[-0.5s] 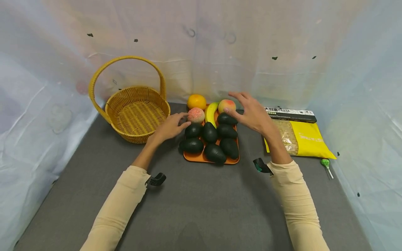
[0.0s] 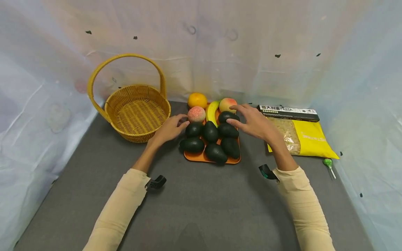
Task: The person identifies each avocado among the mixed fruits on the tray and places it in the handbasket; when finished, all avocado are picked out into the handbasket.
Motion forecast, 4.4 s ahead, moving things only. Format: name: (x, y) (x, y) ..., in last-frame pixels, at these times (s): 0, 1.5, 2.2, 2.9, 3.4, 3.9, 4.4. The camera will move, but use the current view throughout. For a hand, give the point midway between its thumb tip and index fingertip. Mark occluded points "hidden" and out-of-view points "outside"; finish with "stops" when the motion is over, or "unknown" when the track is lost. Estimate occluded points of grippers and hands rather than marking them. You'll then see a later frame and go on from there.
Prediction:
left hand: (186, 120) (192, 144) (195, 145) (195, 148) (194, 148) (197, 145) (196, 143)
right hand: (227, 115) (236, 130) stops

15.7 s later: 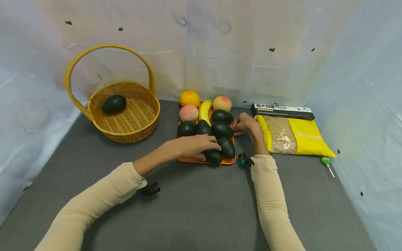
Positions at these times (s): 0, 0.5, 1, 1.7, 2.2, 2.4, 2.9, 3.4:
dark green avocado: (212, 154) (210, 154) (211, 154) (211, 152) (201, 137) (194, 127) (174, 110) (158, 101)
left hand: (211, 157) (210, 157) (209, 157) (210, 154) (200, 138) (192, 129) (173, 112) (157, 102)

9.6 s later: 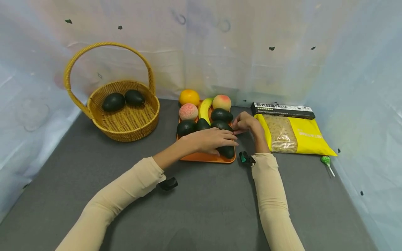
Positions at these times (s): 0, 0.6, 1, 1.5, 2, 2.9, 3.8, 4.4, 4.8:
dark green avocado: (225, 148) (226, 148) (226, 148) (225, 148) (224, 144) (195, 108) (151, 97) (126, 100) (117, 106)
left hand: (226, 152) (226, 152) (226, 152) (225, 151) (224, 147) (200, 108) (154, 96) (128, 94) (119, 101)

